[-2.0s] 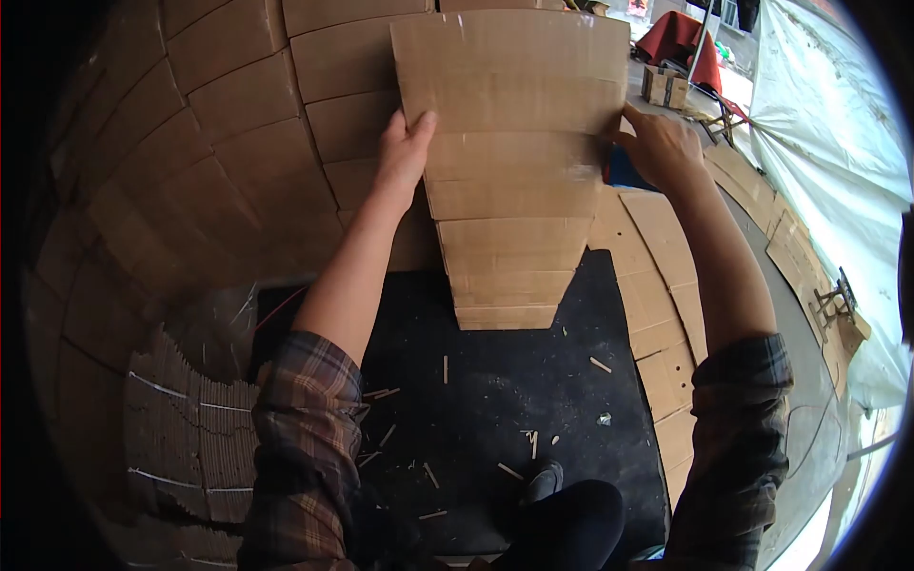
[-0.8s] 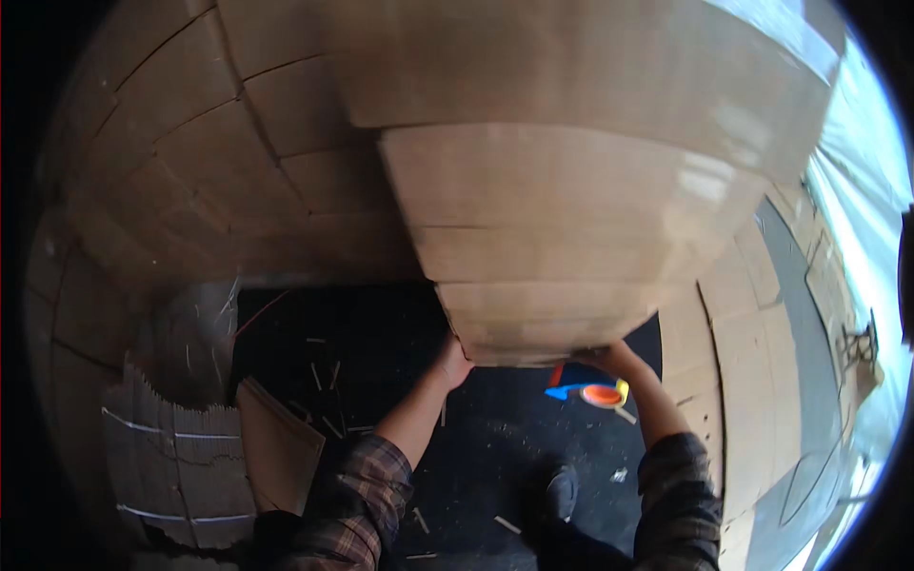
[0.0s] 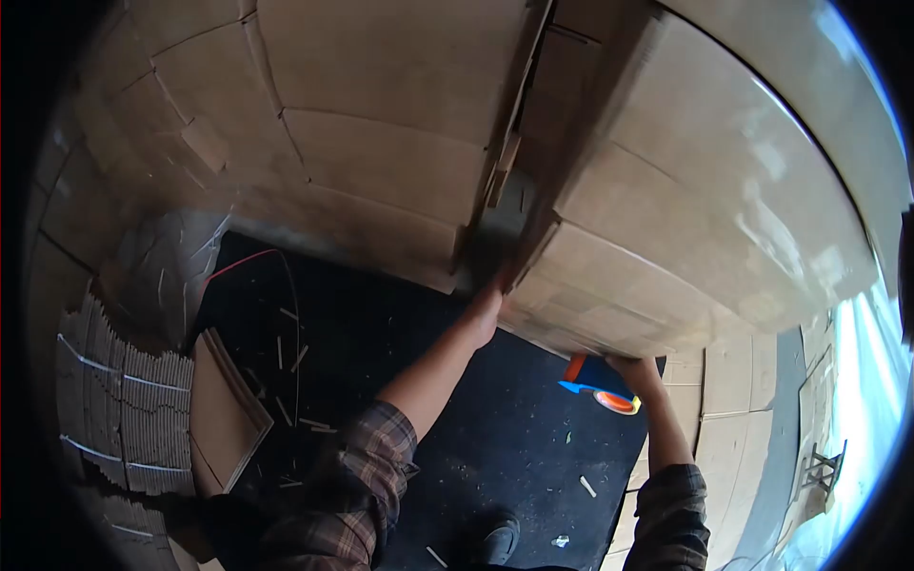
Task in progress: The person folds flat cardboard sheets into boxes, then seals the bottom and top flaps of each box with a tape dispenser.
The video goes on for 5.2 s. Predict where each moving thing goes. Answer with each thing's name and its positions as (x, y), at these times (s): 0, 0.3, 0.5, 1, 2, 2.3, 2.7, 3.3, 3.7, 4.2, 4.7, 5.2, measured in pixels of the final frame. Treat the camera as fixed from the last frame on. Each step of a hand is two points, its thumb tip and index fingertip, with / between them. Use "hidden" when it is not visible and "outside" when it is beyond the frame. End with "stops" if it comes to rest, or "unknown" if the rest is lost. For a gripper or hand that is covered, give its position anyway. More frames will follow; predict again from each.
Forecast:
tall stack of cardboard boxes: (685, 186) (647, 114) (647, 141) (639, 132) (617, 202) stops
blue and orange tape dispenser: (600, 385) (594, 344) (593, 357) (585, 348) (547, 543) outside outside outside outside outside outside outside
folding brown cardboard box: (228, 414) (228, 414) (228, 414) (228, 414) (228, 414) (228, 414) (228, 414) (228, 414) (218, 425) (214, 420) (211, 439) (230, 484)
left hand: (503, 266)/(519, 264) (488, 232)/(506, 234) (485, 241)/(501, 245) (498, 268)/(482, 260) (305, 454)/(312, 432) (201, 450)/(207, 434) (154, 454)/(156, 446) (251, 466)/(239, 433) (245, 470)/(246, 457) (234, 488)/(233, 483) (252, 504)/(254, 499) (239, 520)/(256, 522)
right hand: (608, 359)/(613, 342) (596, 312)/(599, 296) (596, 324)/(602, 312) (593, 321)/(606, 308) (562, 532)/(557, 535) outside outside outside outside outside outside outside

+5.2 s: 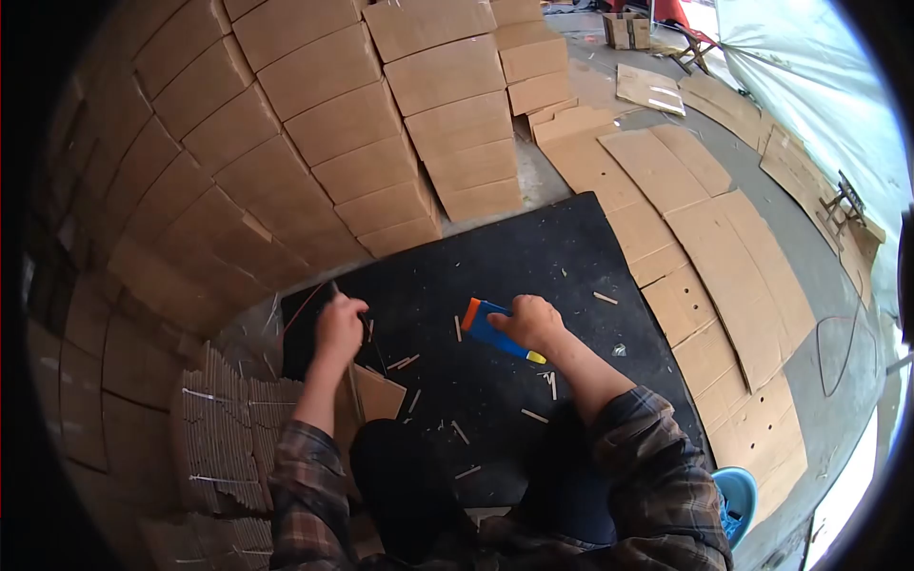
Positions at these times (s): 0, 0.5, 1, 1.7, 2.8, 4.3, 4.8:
blue and orange tape dispenser: (496, 330) (524, 356) (533, 376) (494, 357) (489, 388) (541, 403) (538, 407)
folding brown cardboard box: (346, 368) (437, 347) (493, 419) (429, 348) (463, 379) (443, 381) (436, 384)
left hand: (353, 313)/(363, 309) (451, 440)/(457, 422) (461, 535)/(475, 527) (427, 405)/(407, 383) (446, 413)/(450, 397) (461, 410)/(457, 413) (448, 374)/(423, 345)
right hand: (491, 318)/(515, 320) (514, 343)/(517, 339) (495, 329)/(514, 352) (466, 322)/(488, 334) (443, 361)/(476, 374) (480, 400)/(491, 392) (475, 401)/(486, 395)

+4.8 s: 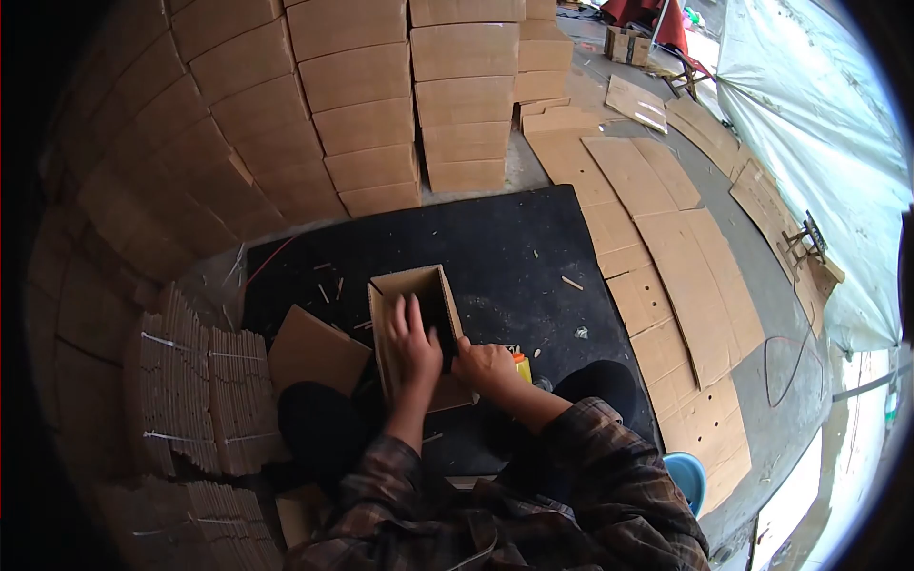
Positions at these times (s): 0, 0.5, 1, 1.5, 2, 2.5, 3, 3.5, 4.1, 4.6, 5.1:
blue and orange tape dispenser: (520, 367) (521, 369) (516, 364) (514, 361) (517, 357) (509, 356) (509, 354) (500, 358) (487, 367) (505, 358) (508, 358)
left hand: (434, 328)/(415, 297) (412, 301)/(402, 279) (433, 321)/(427, 307) (443, 311)/(444, 309) (439, 369)/(422, 339) (440, 334)/(432, 308) (419, 324)/(431, 326) (381, 366)/(365, 342) (438, 368)/(419, 339) (437, 366)/(417, 339) (447, 366)/(422, 341)
right hand: (460, 357)/(470, 352) (459, 361)/(470, 354) (457, 356)/(466, 354) (440, 368)/(459, 351) (448, 361)/(460, 319) (440, 361)/(454, 319) (447, 356)/(463, 337) (441, 352)/(466, 335) (447, 348)/(465, 329) (449, 346)/(465, 332) (448, 345)/(469, 336)

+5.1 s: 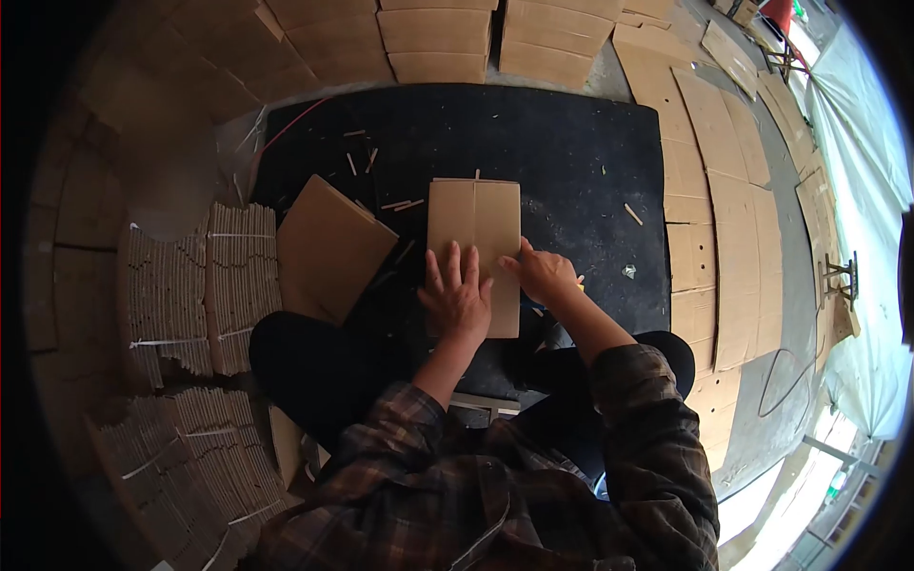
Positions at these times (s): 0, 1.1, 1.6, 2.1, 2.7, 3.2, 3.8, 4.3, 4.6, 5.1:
blue and orange tape dispenser: (566, 291) (494, 201) (443, 193) (443, 205) (466, 211) (501, 224) (562, 276) (532, 268) (530, 239) (521, 263)
folding brown cardboard box: (474, 257) (457, 262) (462, 267) (467, 267) (461, 263) (437, 252) (453, 249) (449, 251) (466, 239) (459, 243)
left hand: (493, 284)/(470, 248) (489, 324)/(471, 261) (508, 329)/(494, 272) (515, 322)/(506, 274) (502, 328)/(491, 269) (462, 305)/(447, 239) (464, 306)/(452, 241) (465, 307)/(451, 243) (497, 286)/(474, 233) (482, 332)/(456, 280)
right hand: (501, 259)/(525, 252) (524, 185)/(509, 181) (438, 200)/(434, 158) (411, 210)/(431, 189) (430, 217)/(453, 196) (525, 255)/(503, 198) (575, 306)/(566, 259) (527, 272)/(515, 248) (541, 258)/(528, 219) (536, 285)/(512, 236)

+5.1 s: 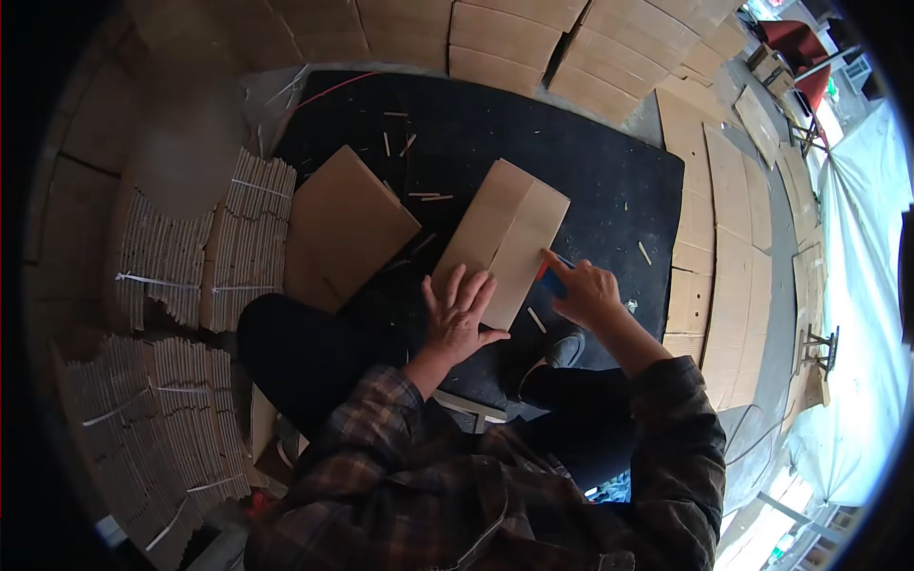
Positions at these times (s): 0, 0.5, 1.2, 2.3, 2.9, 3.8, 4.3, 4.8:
blue and orange tape dispenser: (554, 277) (509, 241) (504, 283) (566, 315) (546, 321) (564, 253) (618, 220) (602, 296)
folding brown cardboard box: (500, 246) (507, 267) (520, 269) (504, 245) (501, 243) (503, 243) (501, 242) (506, 262)
left hand: (502, 336)/(491, 280) (543, 351)/(543, 308) (536, 337)/(545, 312) (487, 324)/(488, 298) (492, 323)/(487, 296) (495, 173)/(484, 163) (401, 222)/(383, 224) (445, 229)/(434, 227)
right hand: (564, 300)/(551, 249) (506, 248)/(502, 211) (477, 275)/(475, 256) (579, 346)/(569, 304) (537, 320)/(529, 307) (557, 259)/(572, 225) (595, 224)/(587, 177) (607, 322)/(590, 273)

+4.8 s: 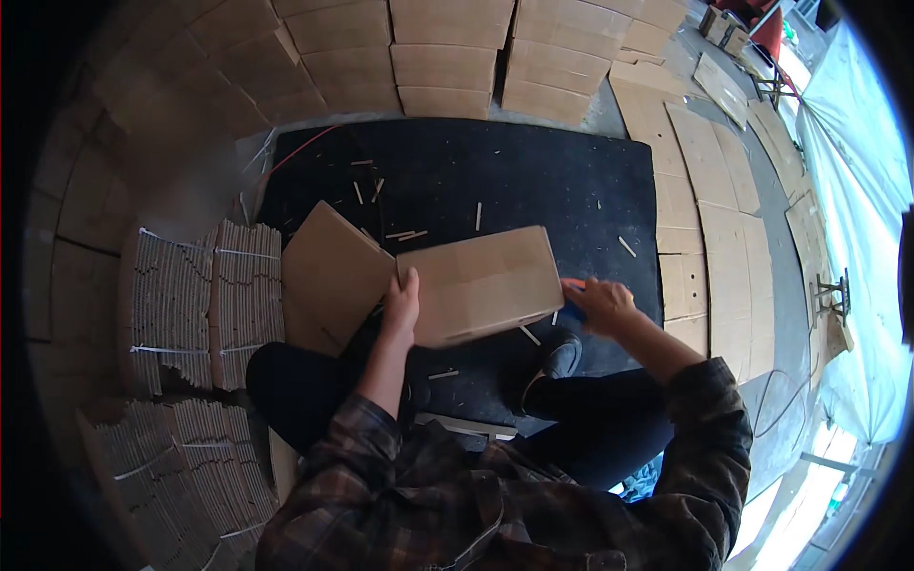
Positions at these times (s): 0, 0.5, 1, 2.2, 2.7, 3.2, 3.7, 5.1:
blue and orange tape dispenser: (577, 300) (598, 267) (534, 294) (467, 278) (470, 277) (473, 276) (575, 288) (635, 293)
folding brown cardboard box: (478, 285) (474, 281) (474, 281) (474, 281) (471, 285) (469, 283) (476, 285) (501, 267)
left hand: (412, 267)/(404, 265) (431, 250)/(412, 228) (467, 272)/(489, 272) (374, 265)/(379, 271) (392, 271)/(404, 266) (460, 306)/(422, 255) (465, 318)/(431, 262) (553, 303)/(574, 244)
right hand: (587, 325)/(560, 280) (605, 279)/(610, 249) (551, 308)/(557, 273) (456, 272)/(486, 265) (459, 270)/(491, 267) (456, 273)/(488, 272) (576, 285)/(593, 284) (638, 292)/(646, 292)

